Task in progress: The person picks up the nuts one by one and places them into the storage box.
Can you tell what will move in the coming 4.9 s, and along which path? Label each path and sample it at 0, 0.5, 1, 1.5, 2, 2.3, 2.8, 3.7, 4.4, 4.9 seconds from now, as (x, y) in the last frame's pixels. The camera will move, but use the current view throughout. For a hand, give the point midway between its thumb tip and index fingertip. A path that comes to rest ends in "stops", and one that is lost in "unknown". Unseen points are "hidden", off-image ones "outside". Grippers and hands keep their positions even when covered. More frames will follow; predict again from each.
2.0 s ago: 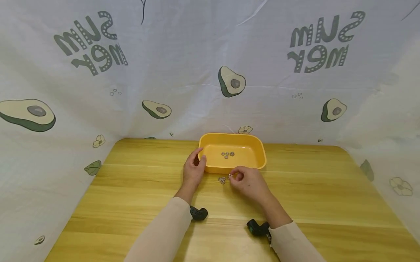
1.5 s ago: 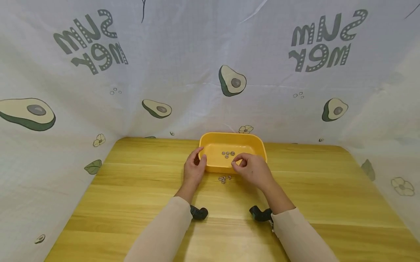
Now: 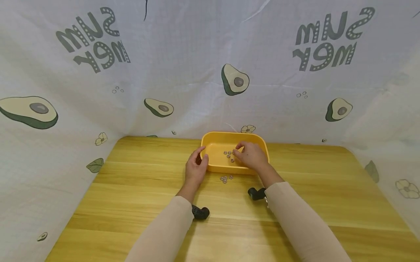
right hand: (243, 152) (244, 146) (238, 162) (235, 183) (238, 185) (239, 186) (239, 186) (241, 187) (238, 186) (242, 179)

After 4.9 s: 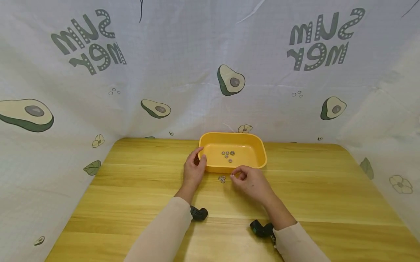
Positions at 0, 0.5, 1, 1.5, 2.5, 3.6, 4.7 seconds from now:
small silver hex nut: (232, 175) (236, 170) (243, 157) (233, 152) (230, 156) stops
right hand: (239, 179) (244, 173) (251, 159) (242, 153) (242, 153) (235, 164) (230, 184)

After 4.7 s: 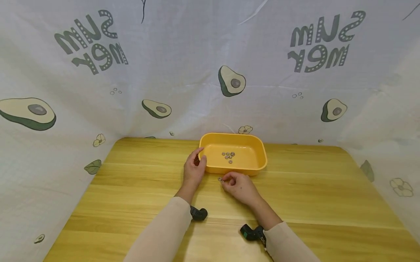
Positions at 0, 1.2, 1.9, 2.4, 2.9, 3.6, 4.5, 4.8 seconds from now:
small silver hex nut: (222, 181) (222, 183) (223, 184) (222, 184) (222, 183) (229, 165) (223, 155) (223, 155)
right hand: (229, 185) (229, 188) (230, 188) (230, 187) (230, 187) (235, 168) (230, 156) (229, 155)

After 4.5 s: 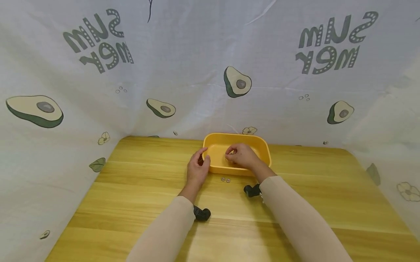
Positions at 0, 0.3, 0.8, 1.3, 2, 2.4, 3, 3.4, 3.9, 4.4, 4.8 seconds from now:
small silver hex nut: (223, 179) (223, 179) (223, 179) (223, 179) (224, 180) (223, 183) (224, 185) (223, 185) (222, 183) (227, 170) (229, 161)
right hand: (233, 157) (233, 156) (235, 146) (230, 161) (228, 183) (229, 187) (231, 189) (230, 189) (229, 187) (234, 174) (236, 165)

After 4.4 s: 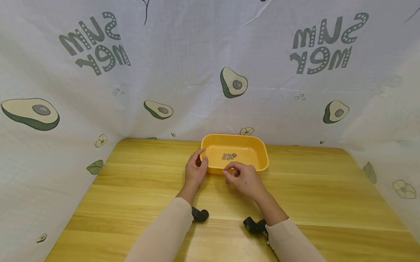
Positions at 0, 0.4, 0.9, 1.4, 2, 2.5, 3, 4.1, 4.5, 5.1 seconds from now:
small silver hex nut: (225, 170) (226, 161) (224, 157) (223, 155) (225, 157) (225, 162) stops
right hand: (231, 174) (234, 165) (233, 160) (231, 157) (233, 158) (235, 154) (238, 150) (233, 186) stops

